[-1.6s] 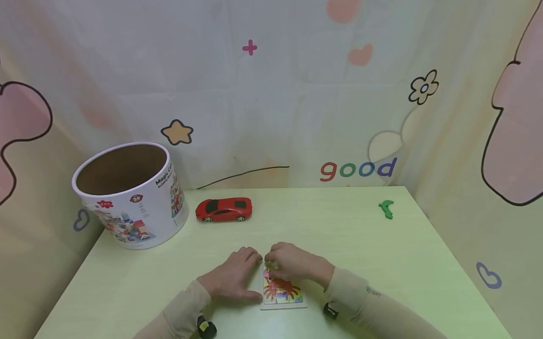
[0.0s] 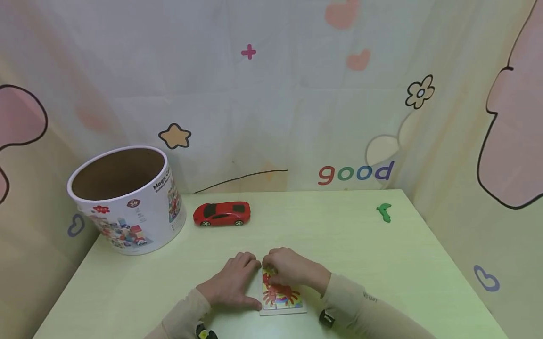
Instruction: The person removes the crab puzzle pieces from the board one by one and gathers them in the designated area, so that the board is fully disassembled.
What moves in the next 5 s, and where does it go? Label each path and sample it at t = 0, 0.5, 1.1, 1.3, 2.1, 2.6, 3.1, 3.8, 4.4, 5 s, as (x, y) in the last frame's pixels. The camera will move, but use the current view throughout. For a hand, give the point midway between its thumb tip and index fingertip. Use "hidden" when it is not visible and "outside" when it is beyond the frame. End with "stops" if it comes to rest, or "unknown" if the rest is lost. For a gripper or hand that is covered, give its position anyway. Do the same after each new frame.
yellow puzzle piece with red claw: (267, 276) (267, 276) (266, 273) (267, 273) (278, 263) (289, 260) (302, 257) (308, 256) stops
right hand: (269, 269) (269, 269) (267, 270) (267, 269) (275, 260) (286, 256) (298, 253) (305, 253) stops

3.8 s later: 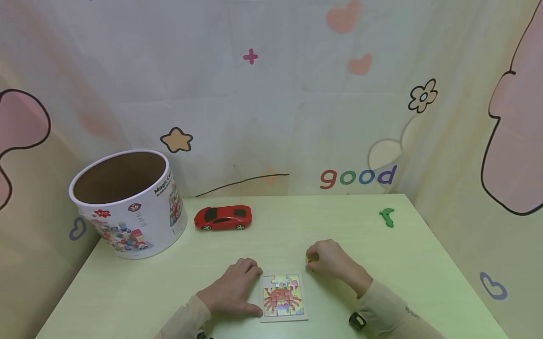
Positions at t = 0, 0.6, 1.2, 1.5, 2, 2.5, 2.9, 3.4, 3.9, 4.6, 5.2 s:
right hand: (307, 259) (309, 261) (310, 260) (309, 261) (309, 258) (301, 256) (296, 259) (287, 264) (282, 270) (280, 273) (280, 274)

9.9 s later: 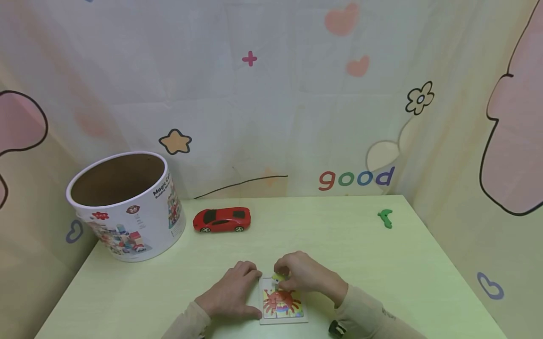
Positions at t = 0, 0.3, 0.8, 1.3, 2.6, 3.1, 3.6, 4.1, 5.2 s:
yellow puzzle piece with crab eyes: (279, 280) (282, 275) (294, 263) (308, 257) (329, 260) (329, 263) (328, 265) (328, 267) hidden
right hand: (279, 273) (282, 268) (293, 257) (305, 254) (325, 255) (325, 258) (325, 258) (326, 259) (317, 258)

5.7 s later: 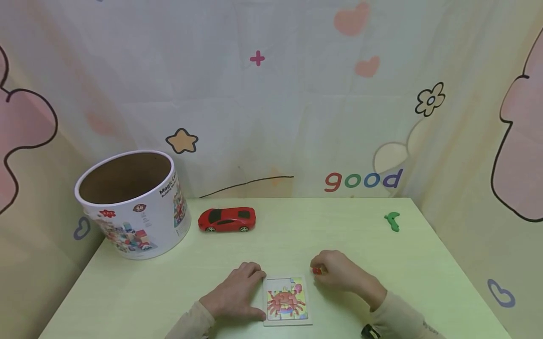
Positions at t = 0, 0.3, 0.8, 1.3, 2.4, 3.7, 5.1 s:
yellow puzzle piece with red claw: (298, 285) (298, 285) (298, 285) (298, 285) (297, 286) (298, 284) (306, 276)
right hand: (313, 265) (309, 268) (303, 271) (298, 274) (294, 279) (294, 277) (303, 269)

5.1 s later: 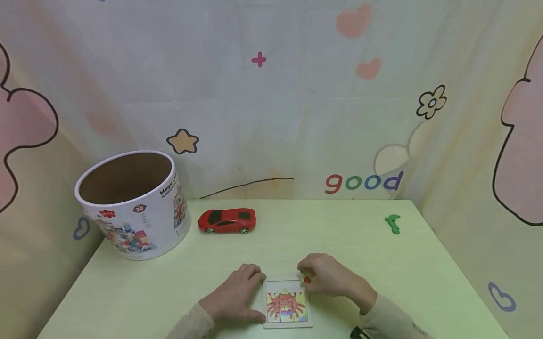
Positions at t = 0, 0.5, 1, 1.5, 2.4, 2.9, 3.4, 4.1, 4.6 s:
yellow puzzle piece with red claw: (306, 278) (315, 271) (326, 268) (333, 267) (345, 267) (352, 270) stops
right hand: (303, 271) (310, 267) (319, 263) (326, 261) (336, 260) (345, 263) stops

